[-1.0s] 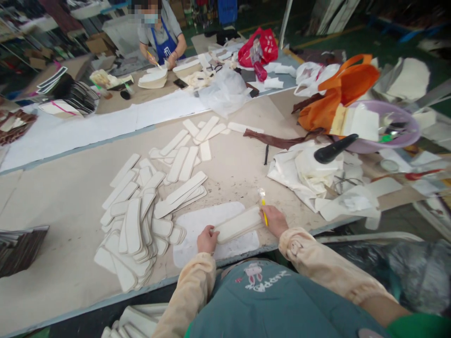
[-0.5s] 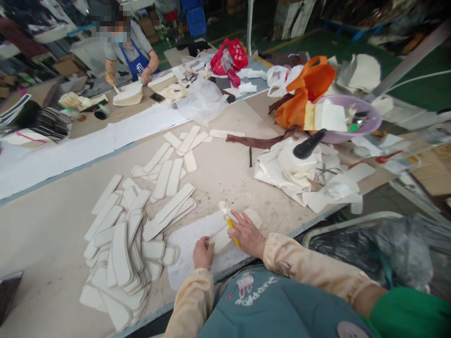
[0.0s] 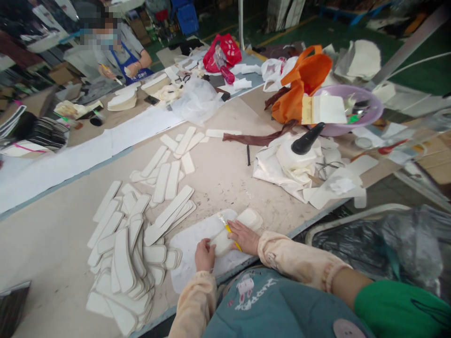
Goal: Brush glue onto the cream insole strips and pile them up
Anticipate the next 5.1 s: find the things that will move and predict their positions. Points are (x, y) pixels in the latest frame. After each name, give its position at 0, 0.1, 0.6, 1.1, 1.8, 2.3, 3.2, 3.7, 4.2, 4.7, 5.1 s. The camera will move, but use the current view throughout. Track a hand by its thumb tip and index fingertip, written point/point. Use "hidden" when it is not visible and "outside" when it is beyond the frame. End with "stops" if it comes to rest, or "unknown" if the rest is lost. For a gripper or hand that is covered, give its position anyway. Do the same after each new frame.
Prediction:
yellow-handled glue brush: (230, 232) (232, 232) (255, 219) (258, 220) (245, 231) (234, 238) (234, 247) (231, 245) (233, 239) (226, 241) (217, 245)
cream insole strip: (233, 233) (233, 233) (233, 233) (233, 237) (199, 243) (193, 248) (190, 250) (190, 247) (194, 246) (190, 246) (186, 252)
left hand: (212, 246)/(210, 242) (212, 246)/(209, 242) (212, 247)/(209, 245) (216, 253)/(212, 250) (126, 249)/(126, 238) (123, 247)/(122, 240) (138, 252)/(136, 245) (148, 244)/(142, 241) (139, 244)/(142, 241) (160, 250)/(159, 242) (164, 258)/(161, 251)
right hand: (230, 250)/(227, 239) (233, 249)/(231, 237) (254, 231)/(252, 224) (255, 233)/(255, 225) (234, 247)/(240, 234) (224, 259)/(231, 242) (222, 264)/(230, 249) (222, 265)/(230, 248) (224, 258)/(231, 241) (218, 259)/(225, 243) (210, 266)/(215, 249)

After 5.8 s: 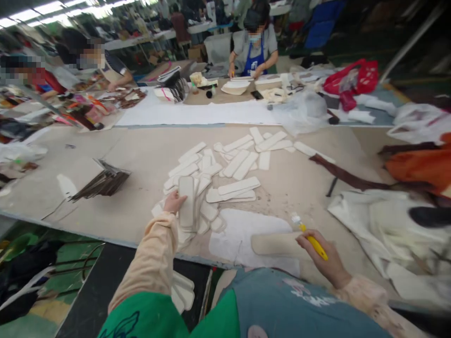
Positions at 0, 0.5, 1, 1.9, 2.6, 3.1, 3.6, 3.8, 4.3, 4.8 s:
yellow-handled glue brush: (311, 239) (319, 264) (288, 251) (336, 249) (277, 254) (317, 250) (287, 255) (301, 255) (297, 253) (323, 248)
left hand: (189, 195)/(186, 192) (257, 252)/(253, 231) (266, 256)/(261, 235) (265, 254)/(261, 235) (261, 253)/(260, 235) (264, 255)/(260, 235) stops
right hand: (303, 242)/(304, 242) (314, 263)/(309, 260) (285, 250)/(282, 254) (332, 249)/(327, 250) (275, 256)/(271, 259) (313, 248)/(310, 252) (282, 256)/(278, 258) (297, 256)/(293, 259) (293, 254)/(289, 256) (321, 250)/(315, 248)

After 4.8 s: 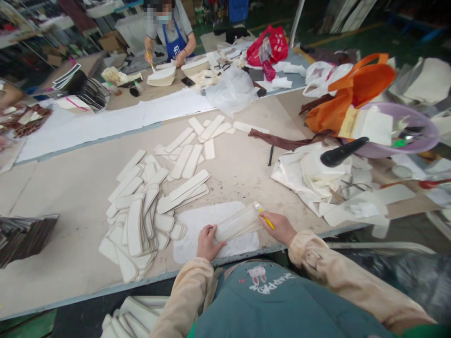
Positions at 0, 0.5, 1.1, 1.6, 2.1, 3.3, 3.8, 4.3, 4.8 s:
yellow-handled glue brush: (264, 217) (254, 229) (270, 234) (272, 229) (286, 233) (276, 219) (264, 216) (269, 219) (261, 205)
cream insole strip: (184, 190) (184, 190) (186, 186) (188, 185) (188, 184) (248, 238) (239, 232) (241, 235) (237, 222)
left hand: (225, 243)/(217, 226) (225, 250)/(216, 226) (176, 198)/(176, 197) (174, 196)/(176, 198) (173, 192)/(174, 194) (220, 246)/(215, 244) (218, 246)/(216, 234) (218, 243)/(218, 237) (216, 233)/(213, 233)
right hand: (262, 220)/(259, 219) (248, 233)/(245, 233) (263, 235)/(262, 231) (265, 230)/(263, 225) (279, 234)/(276, 229) (270, 225)/(270, 220) (258, 223)/(259, 221) (260, 227)/(266, 220) (254, 209)/(256, 208)

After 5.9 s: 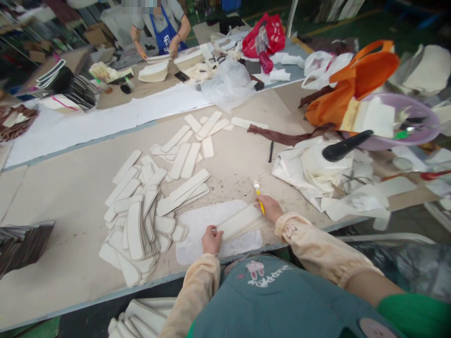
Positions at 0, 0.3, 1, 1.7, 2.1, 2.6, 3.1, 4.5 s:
yellow-handled glue brush: (260, 199) (251, 209) (268, 204) (262, 203) (260, 169) (247, 171) (245, 166) (255, 164)
cream insole strip: (240, 222) (234, 224) (240, 219) (236, 222) (237, 219) (237, 216) (241, 217) (245, 212)
beige insole backing strip: (240, 223) (235, 224) (242, 220) (237, 226) (236, 230) (236, 226) (241, 226) (246, 215)
left hand: (220, 232)/(217, 229) (220, 231)/(216, 229) (220, 231)/(216, 229) (222, 233)/(214, 220) (232, 226)/(237, 225) (235, 233)/(248, 228) (246, 245)/(253, 232) (254, 248)/(260, 239)
right hand: (257, 204)/(255, 202) (251, 217)/(247, 214) (264, 213)/(262, 207) (255, 213)/(257, 208) (240, 187)/(251, 176) (229, 178)/(242, 171) (230, 176)/(242, 169) (241, 171)/(250, 164)

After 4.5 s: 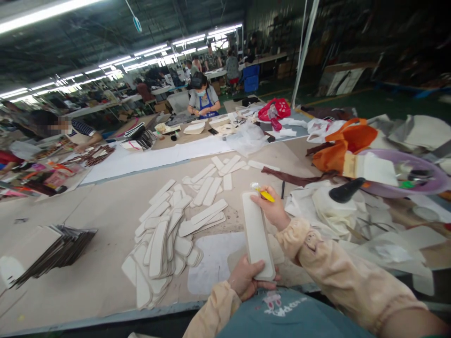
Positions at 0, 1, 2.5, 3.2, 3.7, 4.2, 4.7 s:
yellow-handled glue brush: (264, 193) (243, 215) (255, 257) (267, 245) (269, 252) (246, 261) (275, 245)
cream insole strip: (258, 236) (227, 245) (182, 231) stops
beige insole backing strip: (258, 236) (227, 245) (182, 231) stops
left hand: (264, 262)/(270, 260) (202, 268)/(208, 267) (238, 271)/(231, 254) stops
right hand: (254, 197)/(261, 194) (236, 220)/(241, 214) (252, 256)/(251, 259) (265, 243)/(264, 247) (268, 253)/(268, 253) (242, 262)/(242, 265) (273, 247)/(273, 245)

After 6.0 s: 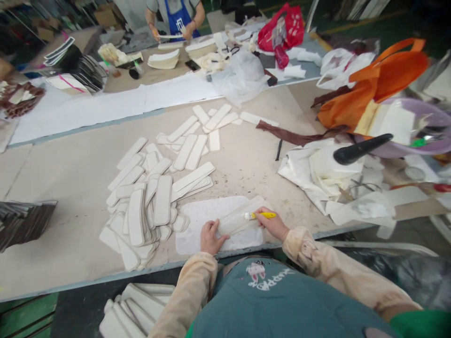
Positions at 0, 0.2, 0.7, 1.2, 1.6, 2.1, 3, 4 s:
yellow-handled glue brush: (261, 215) (279, 207) (252, 226) (242, 230) (279, 221) (285, 223) (287, 211) (265, 197)
cream insole strip: (192, 177) (192, 177) (192, 177) (192, 177) (194, 175) (193, 176) (254, 237) (241, 216)
left hand: (228, 236)/(219, 220) (228, 236)/(220, 220) (228, 237)/(220, 221) (227, 241)/(217, 220) (189, 190)/(186, 184) (181, 178)/(181, 181) (236, 257)/(234, 252) (219, 229)/(217, 227)
right hand: (258, 215)/(256, 218) (276, 207)/(274, 209) (250, 225)/(249, 223) (240, 235)/(235, 234) (273, 223)/(272, 217) (279, 226)/(277, 218) (276, 216)/(282, 213) (260, 202)/(261, 200)

